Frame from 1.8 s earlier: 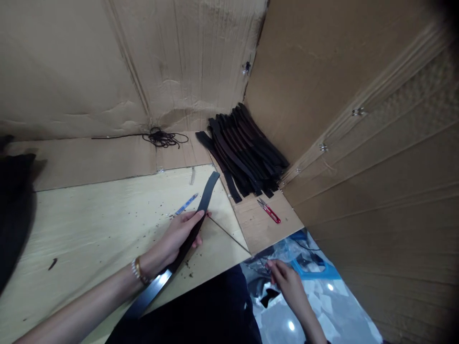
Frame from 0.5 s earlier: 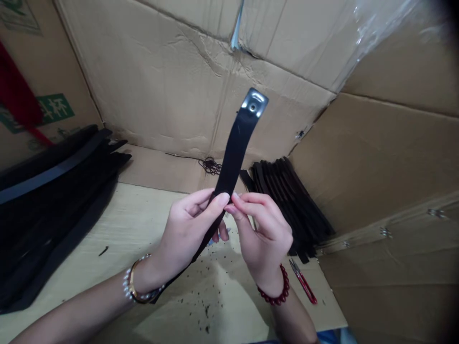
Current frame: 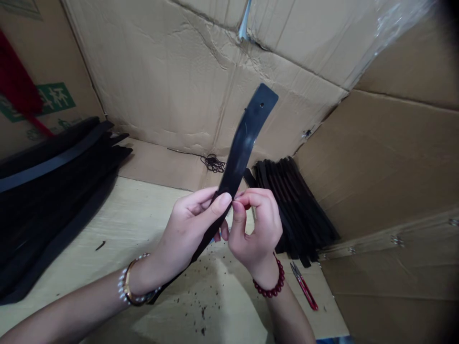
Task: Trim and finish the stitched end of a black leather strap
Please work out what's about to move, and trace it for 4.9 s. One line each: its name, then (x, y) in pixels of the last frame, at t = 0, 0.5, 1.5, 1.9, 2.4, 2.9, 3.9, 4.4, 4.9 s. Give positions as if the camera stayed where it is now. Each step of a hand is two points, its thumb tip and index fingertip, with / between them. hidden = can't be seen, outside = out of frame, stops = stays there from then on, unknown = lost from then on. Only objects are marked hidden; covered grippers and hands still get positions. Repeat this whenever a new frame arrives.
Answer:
black leather strap with wrapped middle: (217, 212) (215, 216) (197, 213) (205, 217) (215, 221) (214, 220) (213, 224) stops
slim blue hand tool: (215, 238) (215, 238) (214, 241) (292, 185) (273, 187) (273, 187) (252, 180) (260, 179) (257, 182)
left hand: (232, 196)/(239, 194) (230, 193)/(235, 197) (216, 175)/(228, 175) (226, 185)/(236, 185) (234, 194)/(240, 197) (234, 192)/(239, 198) (234, 192)/(237, 199) (234, 192)/(237, 199) (237, 196)/(238, 200)
right hand: (239, 204)/(236, 208) (238, 201)/(237, 206) (225, 236)/(220, 239) (275, 191)/(273, 187) (265, 186)/(264, 186) (263, 187)/(262, 187) (242, 179)/(246, 186) (253, 175)/(255, 182) (247, 180)/(250, 187)

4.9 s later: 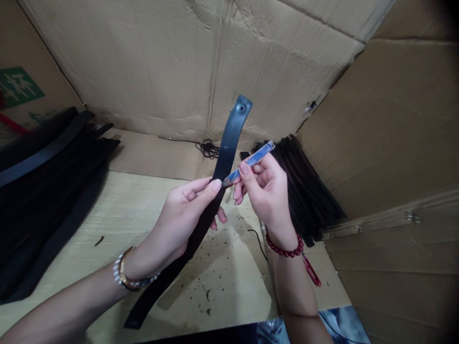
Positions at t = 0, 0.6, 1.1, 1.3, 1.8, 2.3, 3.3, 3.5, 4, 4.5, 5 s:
black leather strap with wrapped middle: (204, 218) (204, 217) (203, 222) (203, 225) (202, 221) (201, 225) (201, 224) (200, 226) (204, 222) (205, 225) (190, 210)
slim blue hand tool: (249, 163) (243, 163) (249, 162) (244, 165) (247, 163) (239, 168) (240, 165) (250, 164) (245, 163) (267, 213) (272, 220)
left hand: (228, 182)/(231, 186) (221, 176)/(231, 189) (219, 176)/(232, 195) (219, 177)/(234, 192) (218, 176)/(233, 185) (217, 175)/(229, 195) (217, 175)/(232, 192) (217, 174)/(230, 197) (218, 177)/(232, 185) (219, 191)/(226, 196) (196, 183)/(192, 182)
right hand: (238, 162)/(243, 171) (238, 160)/(240, 171) (244, 159)/(245, 172) (236, 165)/(239, 177) (242, 159)/(243, 172) (228, 167)/(233, 181) (237, 163)/(240, 178) (243, 160)/(245, 175) (247, 157)/(246, 173) (266, 217)/(269, 220) (276, 225)/(274, 227)

